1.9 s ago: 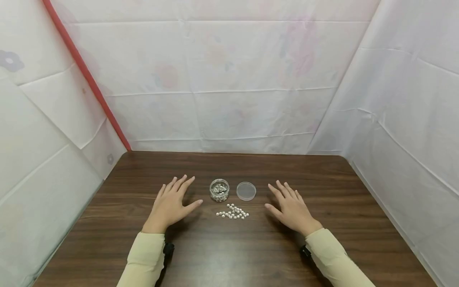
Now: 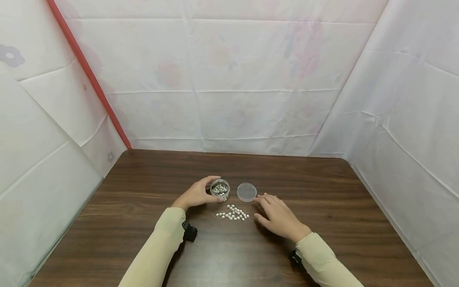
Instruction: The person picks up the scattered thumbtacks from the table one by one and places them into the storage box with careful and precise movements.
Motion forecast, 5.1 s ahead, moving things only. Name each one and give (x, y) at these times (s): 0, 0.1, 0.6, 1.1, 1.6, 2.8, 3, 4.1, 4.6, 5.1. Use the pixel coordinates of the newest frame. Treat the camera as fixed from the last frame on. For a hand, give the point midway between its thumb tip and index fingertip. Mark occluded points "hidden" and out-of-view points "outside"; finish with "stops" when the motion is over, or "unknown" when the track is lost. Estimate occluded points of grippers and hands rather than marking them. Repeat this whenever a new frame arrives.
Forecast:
silver thumbtack: (247, 215) (247, 215) (247, 215) (247, 215) (248, 215) (246, 203) (244, 200) (227, 189) (226, 188) hidden
right hand: (248, 208) (248, 208) (243, 210) (241, 215) (242, 217) (241, 206) (239, 202) (222, 190) stops

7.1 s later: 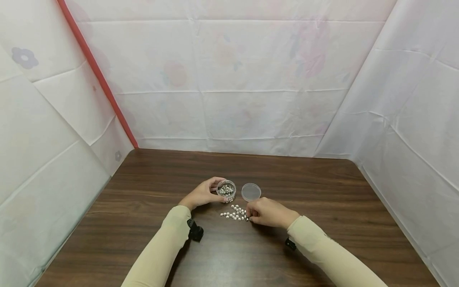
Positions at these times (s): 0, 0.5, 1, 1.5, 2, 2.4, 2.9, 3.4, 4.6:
silver thumbtack: (248, 217) (249, 217) (248, 215) (247, 207) (243, 198) (237, 192) (231, 189) hidden hidden
right hand: (244, 219) (244, 219) (244, 216) (242, 208) (237, 200) (231, 194) (224, 191) (225, 190) (240, 211)

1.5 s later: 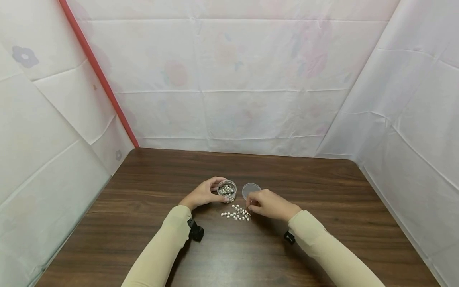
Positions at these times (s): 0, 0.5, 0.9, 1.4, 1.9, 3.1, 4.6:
silver thumbtack: (247, 207) (243, 198) (238, 192) (231, 189) hidden hidden hidden
right hand: (243, 208) (238, 200) (231, 194) (225, 191) (226, 190) (241, 211) (245, 214)

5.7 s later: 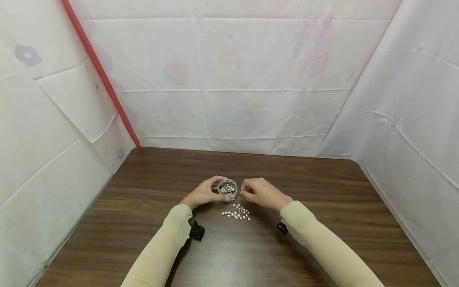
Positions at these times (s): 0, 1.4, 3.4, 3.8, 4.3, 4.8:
silver thumbtack: (241, 192) (229, 187) hidden hidden hidden hidden
right hand: (236, 194) (224, 188) unknown

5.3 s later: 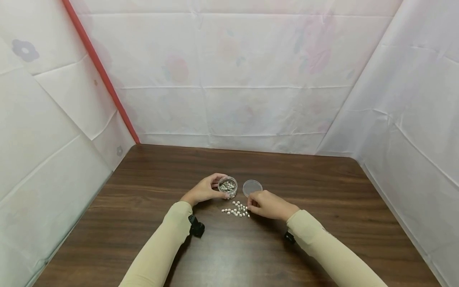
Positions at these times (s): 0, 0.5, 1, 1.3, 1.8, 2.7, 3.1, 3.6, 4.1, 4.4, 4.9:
silver thumbtack: (248, 206) (244, 195) (238, 186) (235, 184) (232, 183) hidden hidden hidden hidden hidden hidden
right hand: (243, 208) (238, 198) (233, 188) (229, 185) (227, 184) (231, 190) (236, 198) (238, 204) (240, 207) stops

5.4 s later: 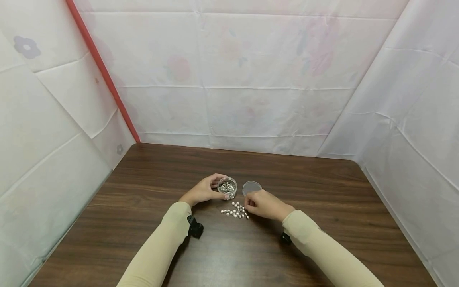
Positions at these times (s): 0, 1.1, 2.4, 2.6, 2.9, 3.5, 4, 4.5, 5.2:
silver thumbtack: (245, 206) (238, 191) (228, 187) hidden hidden hidden hidden hidden hidden
right hand: (241, 207) (233, 192) (222, 188) (222, 188) (225, 189) (233, 196) (239, 203) (242, 208) (243, 215)

